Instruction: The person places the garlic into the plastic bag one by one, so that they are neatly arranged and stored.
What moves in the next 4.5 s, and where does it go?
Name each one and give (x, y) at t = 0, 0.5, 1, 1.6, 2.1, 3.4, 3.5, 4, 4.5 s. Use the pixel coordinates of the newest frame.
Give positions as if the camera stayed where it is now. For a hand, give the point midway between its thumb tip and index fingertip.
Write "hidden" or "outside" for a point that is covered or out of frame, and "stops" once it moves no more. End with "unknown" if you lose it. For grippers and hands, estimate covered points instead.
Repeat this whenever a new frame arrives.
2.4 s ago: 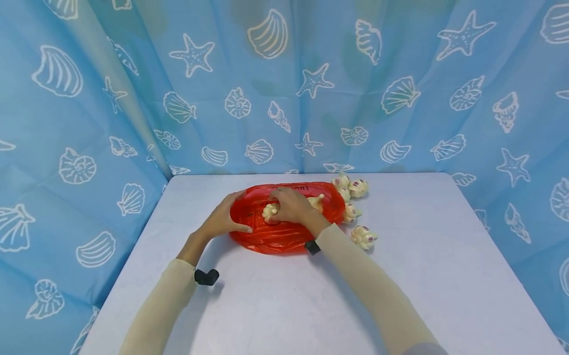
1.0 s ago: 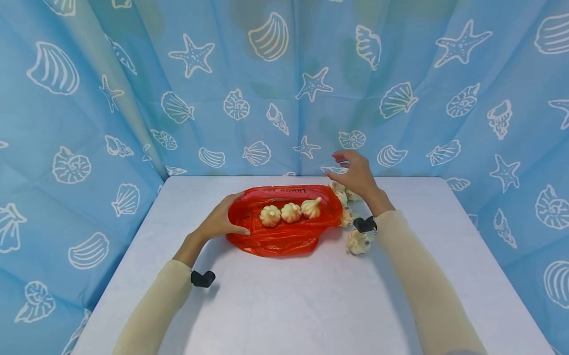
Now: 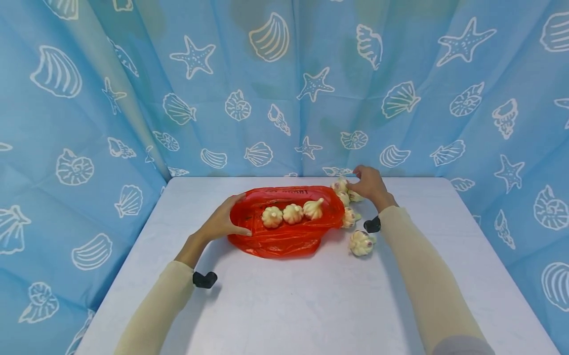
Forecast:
white garlic bulb: (356, 195) (355, 194) (355, 192) (361, 182) (355, 176) (338, 169) (335, 169) (301, 171) (273, 179)
right hand: (352, 179) (353, 185) (356, 191) (358, 183) (351, 177) (335, 170) (332, 170) (303, 171) (275, 180)

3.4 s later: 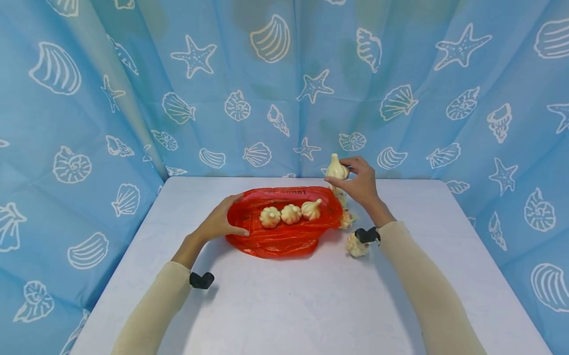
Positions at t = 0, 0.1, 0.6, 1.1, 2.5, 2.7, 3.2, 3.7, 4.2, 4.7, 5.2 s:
white garlic bulb: (337, 170) (334, 170) (301, 172) (273, 179) (247, 208) (249, 209) (250, 213) stops
right hand: (334, 171) (330, 171) (302, 172) (274, 180) (250, 206) (251, 207) (252, 210) (251, 212) (253, 208) (277, 188) (313, 176)

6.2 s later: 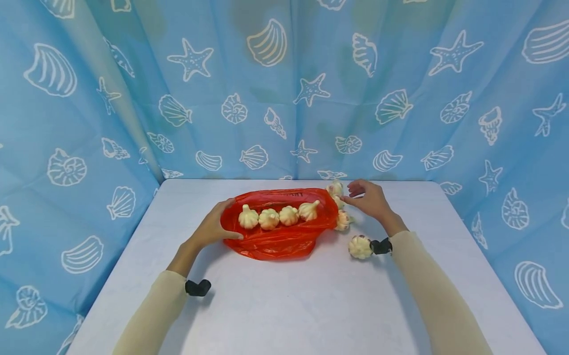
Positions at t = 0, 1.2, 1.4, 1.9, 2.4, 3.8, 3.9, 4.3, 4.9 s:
white garlic bulb: (342, 221) (341, 222) (342, 221) (346, 217) (344, 210) (345, 196) (344, 191) (328, 180) (299, 202)
right hand: (346, 193) (350, 219) (350, 220) (355, 211) (346, 209) (345, 197) (345, 191) (330, 181) (303, 200)

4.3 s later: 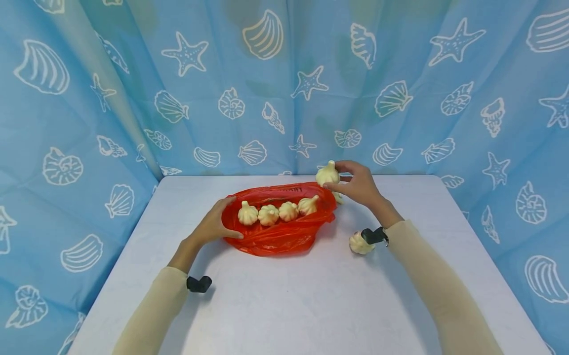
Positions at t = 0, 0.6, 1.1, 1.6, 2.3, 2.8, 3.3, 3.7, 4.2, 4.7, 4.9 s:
white garlic bulb: (327, 176) (299, 197) (301, 212) (303, 219) stops
right hand: (329, 176) (303, 196) (303, 210) (305, 218) (308, 217) (309, 216) (310, 217) (314, 209) (331, 190) (350, 203) (354, 215)

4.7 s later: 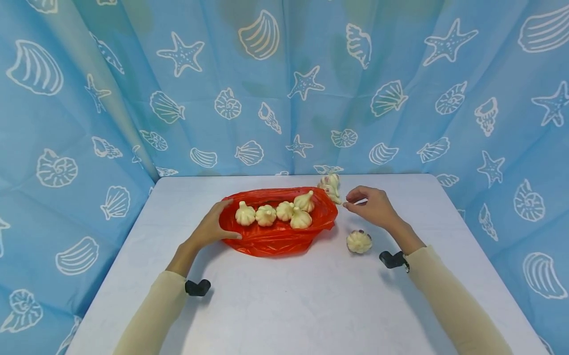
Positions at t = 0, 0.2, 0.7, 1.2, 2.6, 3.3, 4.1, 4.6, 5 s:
white garlic bulb: (359, 242) (359, 242) (359, 242) (359, 241) (360, 218) (358, 205) (356, 209) stops
right hand: (347, 202) (351, 214) (355, 228) (355, 232) (362, 212) (355, 204) (353, 206) stops

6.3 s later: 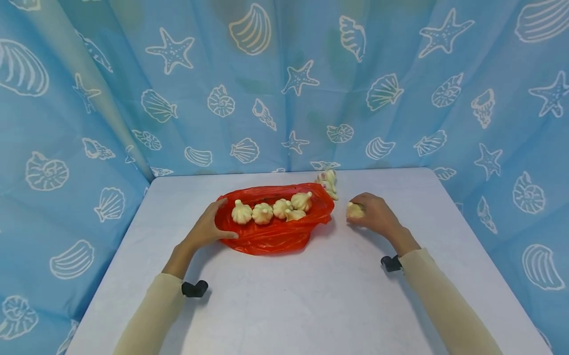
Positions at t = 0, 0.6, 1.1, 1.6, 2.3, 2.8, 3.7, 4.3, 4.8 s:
white garlic bulb: (355, 212) (355, 212) (355, 206) (348, 191) (313, 176) (275, 201) (274, 214) (275, 220) (279, 221)
right hand: (351, 211) (350, 211) (350, 203) (344, 189) (309, 177) (275, 199) (273, 213) (275, 221) (279, 222)

